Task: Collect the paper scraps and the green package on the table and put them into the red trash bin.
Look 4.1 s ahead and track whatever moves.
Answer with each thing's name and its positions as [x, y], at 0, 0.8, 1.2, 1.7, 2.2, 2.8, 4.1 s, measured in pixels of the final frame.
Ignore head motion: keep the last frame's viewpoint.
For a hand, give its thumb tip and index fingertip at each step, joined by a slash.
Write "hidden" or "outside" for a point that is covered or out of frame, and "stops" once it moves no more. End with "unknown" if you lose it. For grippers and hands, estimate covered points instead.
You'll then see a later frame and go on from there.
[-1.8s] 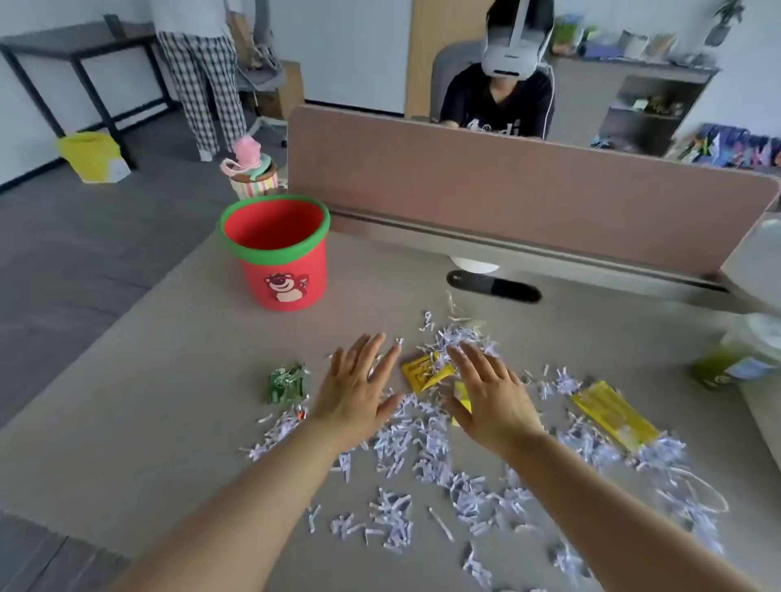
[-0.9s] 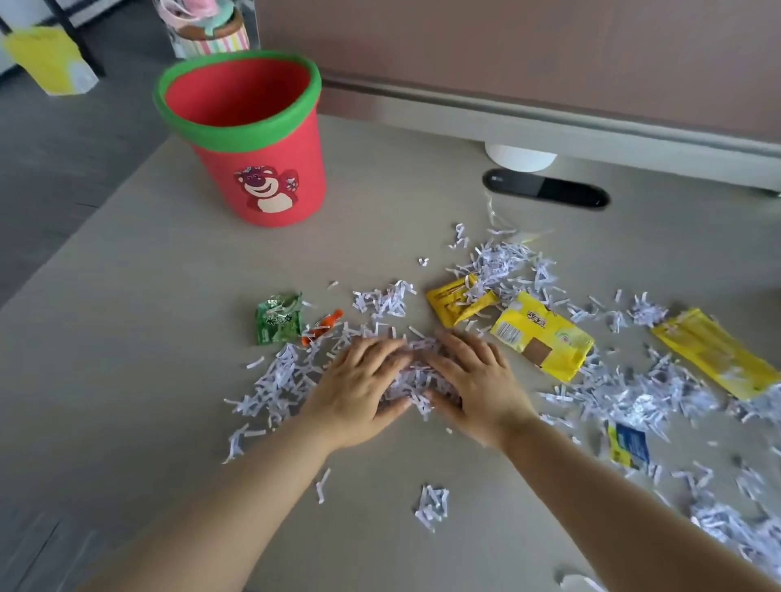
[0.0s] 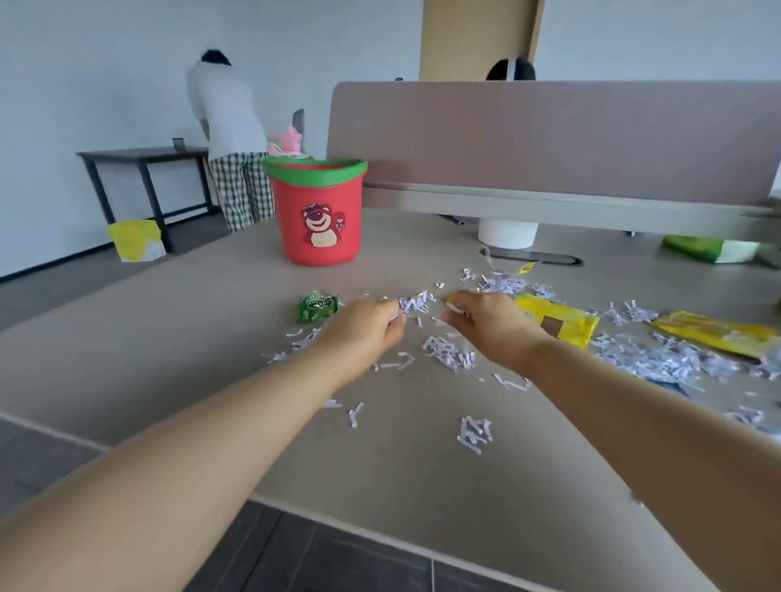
green snack packet: [317, 306] [317, 306] [317, 306] [317, 306] [317, 306] [317, 306] [347, 334]
white shredded paper scraps: [421, 311] [370, 160] [364, 159] [359, 158] [297, 153] [392, 286] [342, 370]
left hand: [401, 312]/[381, 327] [326, 109]/[320, 129] [332, 146]/[321, 166] [321, 149]/[302, 181] [303, 203]/[284, 190] [301, 198]/[289, 177] [338, 339]/[335, 306]
right hand: [443, 310]/[462, 321] [364, 164]/[379, 176] [356, 158]/[370, 175] [347, 155]/[366, 169] [282, 134]/[301, 149] [294, 147]/[301, 165] [387, 323]/[375, 316]

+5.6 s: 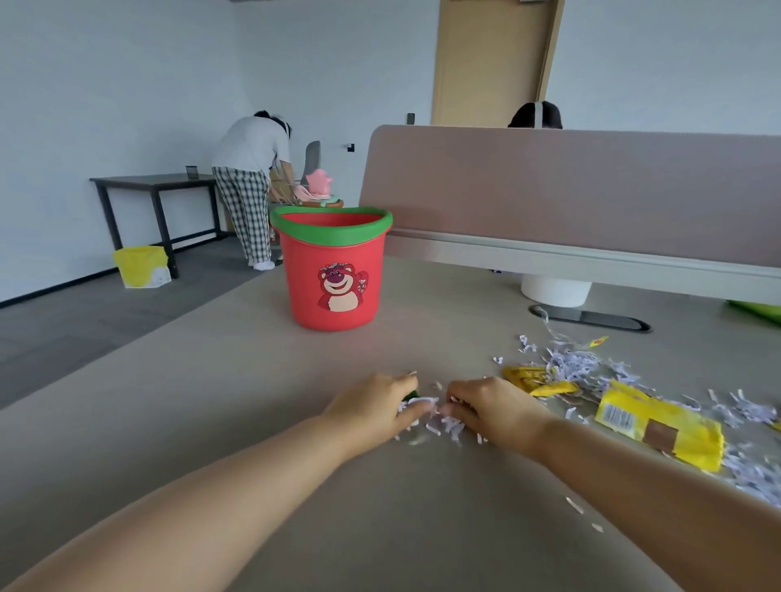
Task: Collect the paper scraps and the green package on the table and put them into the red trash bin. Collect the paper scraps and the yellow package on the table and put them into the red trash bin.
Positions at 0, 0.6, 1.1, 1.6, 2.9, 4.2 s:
green snack packet: [409, 397] [339, 202] hidden hidden hidden hidden
white shredded paper scraps: [436, 417] [395, 231] [404, 243] [402, 242] [430, 413] [437, 434]
left hand: [434, 397]/[406, 401] [344, 172]/[334, 197] [370, 200]/[346, 213] [356, 210]/[353, 216] [323, 279]/[310, 256] [427, 489]/[412, 390]
right hand: [436, 402]/[452, 405] [402, 213]/[422, 243] [410, 219]/[415, 248] [408, 222]/[419, 249] [327, 233]/[328, 236] [472, 429]/[452, 412]

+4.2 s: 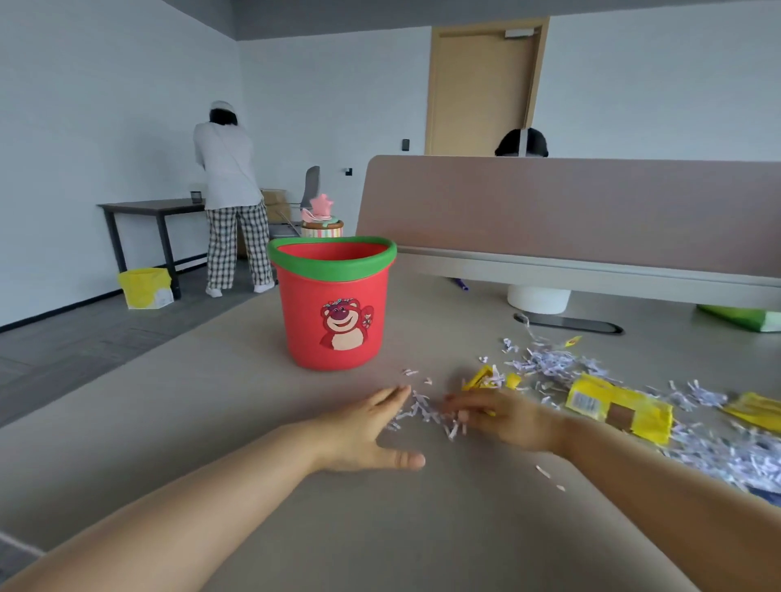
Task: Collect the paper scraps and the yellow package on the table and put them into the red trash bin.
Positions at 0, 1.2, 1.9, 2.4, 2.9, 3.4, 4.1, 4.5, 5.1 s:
small yellow packet: [486, 380] [591, 470] [666, 459] [654, 446] [478, 244] [408, 186] [400, 191] [357, 178] [341, 241]
white shredded paper scraps: [427, 413] [755, 462] [699, 458] [660, 474] [475, 273] [400, 215] [393, 217] [358, 211] hidden
left hand: [419, 460]/[406, 381] [529, 457]/[513, 398] [598, 437]/[558, 399] [584, 415]/[552, 434] [412, 204]/[388, 238] [364, 221]/[368, 240] [340, 235]/[357, 244] [309, 218]/[301, 250] [297, 244]/[294, 266]
right hand: [458, 413]/[442, 400] [569, 486]/[550, 429] [635, 459]/[632, 427] [621, 449]/[638, 452] [456, 244]/[467, 259] [387, 181]/[396, 199] [382, 185]/[389, 203] [342, 173]/[346, 191] [321, 253]/[319, 217]

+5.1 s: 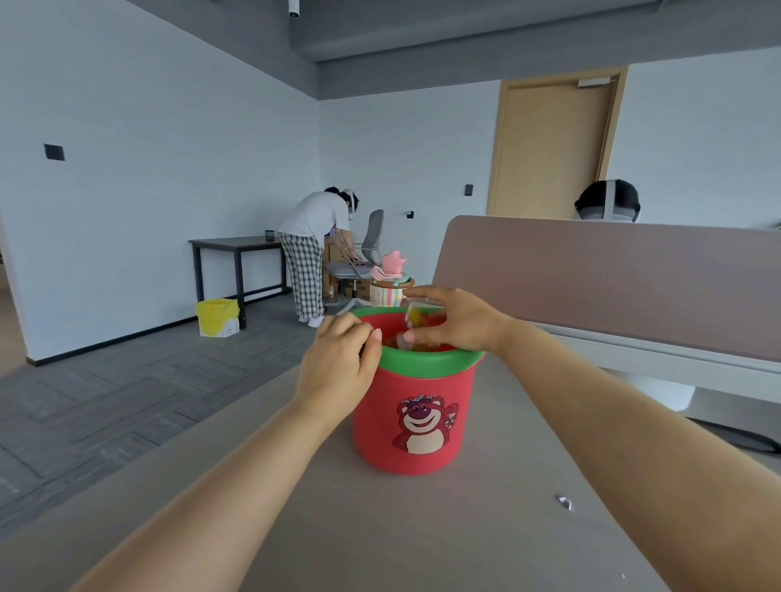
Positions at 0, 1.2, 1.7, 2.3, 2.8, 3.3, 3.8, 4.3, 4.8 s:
white shredded paper scraps: hidden [706, 504] [768, 533] [709, 517] [721, 543] [709, 532] [598, 353] [517, 305] [506, 300]
left hand: [376, 329]/[368, 347] [644, 514]/[618, 454] [702, 527]/[705, 530] [668, 507]/[651, 463] [676, 548]/[650, 492] [664, 514]/[620, 533] [525, 278]/[496, 322] [435, 308]/[434, 317] [426, 303]/[429, 325]
right hand: [401, 336]/[399, 291] outside outside [696, 500]/[676, 426] [717, 573]/[688, 502] [682, 519]/[705, 528] [542, 331]/[569, 351] [474, 295]/[493, 313] [465, 290]/[485, 308]

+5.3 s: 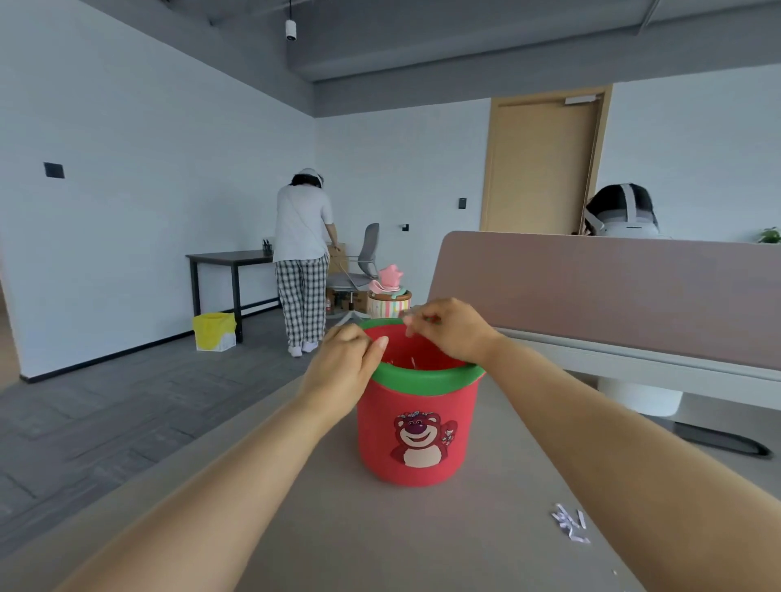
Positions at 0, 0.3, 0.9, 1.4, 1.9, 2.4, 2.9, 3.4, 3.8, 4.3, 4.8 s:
yellow package with barcode: outside outside outside outside outside outside outside outside [686, 454] [445, 314] hidden
white shredded paper scraps: [417, 330] [527, 429] outside outside hidden outside outside outside outside [515, 290] [468, 292]
left hand: [379, 337]/[373, 358] [396, 335]/[379, 359] [556, 475]/[549, 439] outside/[709, 590] outside outside outside outside [669, 423]/[642, 454] [465, 314]/[440, 332] [437, 331]/[436, 341]
right hand: [401, 320]/[406, 337] [423, 328]/[421, 345] [604, 408]/[588, 385] outside unknown

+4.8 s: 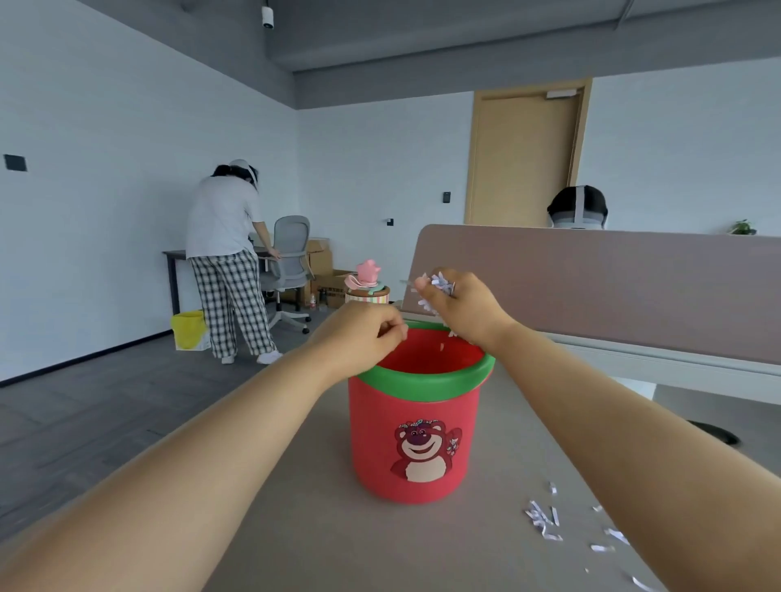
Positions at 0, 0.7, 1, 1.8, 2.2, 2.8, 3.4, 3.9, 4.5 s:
clear plastic wrapper: outside outside outside outside outside outside outside outside [570, 304]
white shredded paper scraps: [436, 288] [655, 550] outside outside outside outside outside [674, 457] [426, 299]
left hand: [406, 328]/[406, 338] [391, 325]/[378, 352] [447, 314]/[433, 337] outside/[741, 544] outside outside outside outside [469, 298]/[451, 329]
right hand: [415, 277]/[431, 307] [419, 308]/[409, 325] [479, 319]/[468, 316] outside outside outside outside outside [555, 318]/[569, 345]

